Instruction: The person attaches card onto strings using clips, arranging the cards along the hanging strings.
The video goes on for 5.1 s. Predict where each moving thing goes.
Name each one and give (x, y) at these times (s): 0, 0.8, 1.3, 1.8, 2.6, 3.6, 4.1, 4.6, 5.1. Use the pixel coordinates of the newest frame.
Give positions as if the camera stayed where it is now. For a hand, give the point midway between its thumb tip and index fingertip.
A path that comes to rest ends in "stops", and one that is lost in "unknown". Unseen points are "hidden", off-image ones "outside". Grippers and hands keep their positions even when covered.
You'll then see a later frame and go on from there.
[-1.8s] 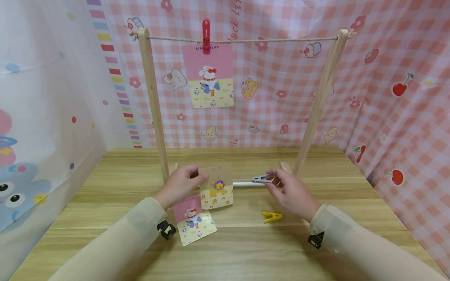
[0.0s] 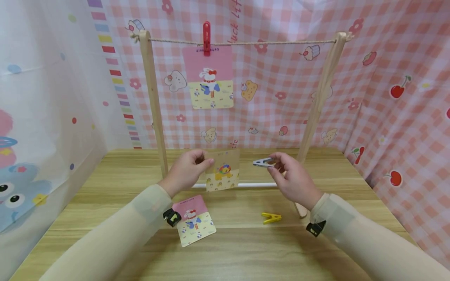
tan lion card: (223, 170) (226, 162) (229, 155) (231, 149) (237, 139) (241, 127) (242, 120) (244, 113) (245, 108)
gray clothespin: (264, 162) (265, 154) (266, 148) (267, 142) (269, 133) (273, 120) (274, 113) (275, 105) (278, 99)
left hand: (211, 163) (215, 152) (217, 147) (220, 140) (224, 132) (227, 121) (229, 114) (231, 108) (232, 102)
right hand: (264, 163) (266, 154) (268, 149) (268, 143) (271, 134) (274, 121) (276, 115) (276, 108) (279, 101)

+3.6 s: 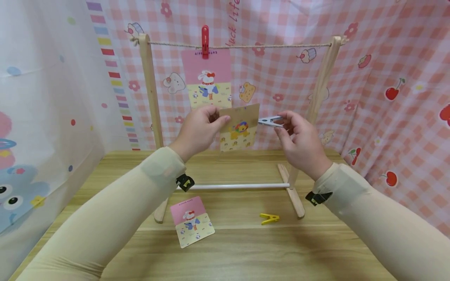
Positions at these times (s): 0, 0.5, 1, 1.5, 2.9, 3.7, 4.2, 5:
tan lion card: (239, 128) (240, 121) (242, 115) (243, 109) (248, 92) (250, 82) (250, 80) (251, 78)
gray clothespin: (271, 121) (272, 114) (273, 107) (275, 101) (281, 77) (284, 63) (280, 53) (274, 45)
left hand: (226, 122) (227, 116) (229, 110) (231, 104) (237, 86) (240, 76) (242, 71) (243, 70)
right hand: (271, 123) (273, 117) (273, 110) (276, 103) (284, 80) (287, 65) (283, 55) (275, 47)

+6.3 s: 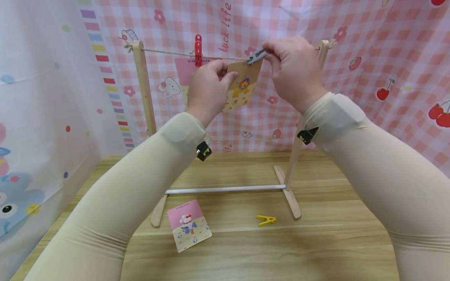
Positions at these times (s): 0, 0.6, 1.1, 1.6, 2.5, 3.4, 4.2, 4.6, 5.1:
right hand: (258, 56) (256, 56) (253, 56) (252, 57) (253, 53) (254, 49) stops

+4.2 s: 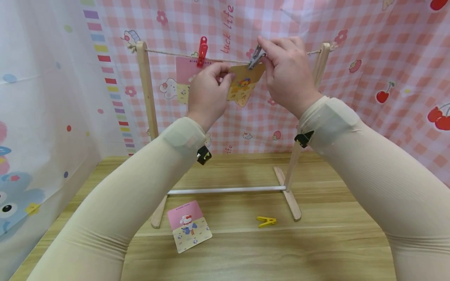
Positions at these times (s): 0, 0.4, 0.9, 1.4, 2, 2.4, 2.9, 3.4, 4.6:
tan lion card: (243, 84) (243, 83) (244, 83) (245, 83) (252, 87) stops
left hand: (233, 74) (232, 74) (231, 73) (230, 72) (227, 75) (228, 86) (220, 135) (201, 186) (190, 221)
right hand: (256, 51) (256, 50) (256, 51) (258, 49) (260, 52) (261, 66) (261, 128) (262, 180) (261, 219)

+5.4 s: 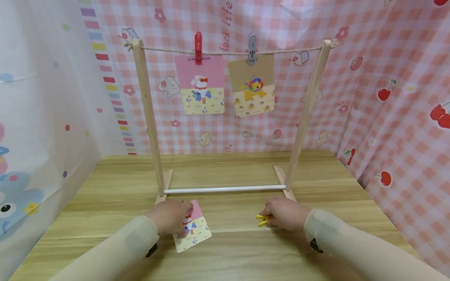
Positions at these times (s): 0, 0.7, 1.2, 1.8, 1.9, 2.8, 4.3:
pink and yellow bunny card: (189, 226) (189, 226) (191, 224) (193, 224) (193, 224) (196, 223) (201, 218)
yellow clothespin: (265, 220) (265, 220) (262, 219) (261, 218) (261, 218) (261, 217) (260, 207)
left hand: (189, 220) (190, 216) (191, 213) (187, 212) (187, 212) (192, 211) (196, 195)
right hand: (261, 219) (261, 218) (255, 219) (255, 219) (255, 218) (255, 216) (255, 205)

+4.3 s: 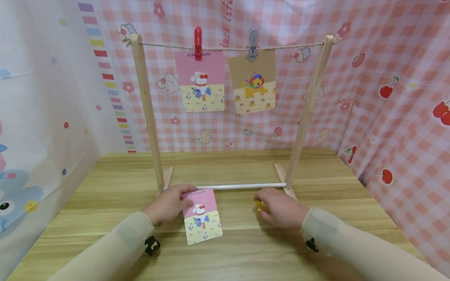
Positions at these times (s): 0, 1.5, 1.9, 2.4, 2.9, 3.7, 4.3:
pink and yellow bunny card: (201, 216) (208, 201) (208, 196) (209, 193) (212, 190) (214, 180) (217, 177)
yellow clothespin: (260, 205) (256, 193) (255, 189) (256, 186) (255, 184) (254, 176) (253, 172)
left hand: (196, 193) (200, 189) (200, 187) (201, 183) (203, 182) (205, 175) (207, 172)
right hand: (255, 203) (253, 191) (253, 188) (254, 184) (255, 182) (254, 176) (254, 172)

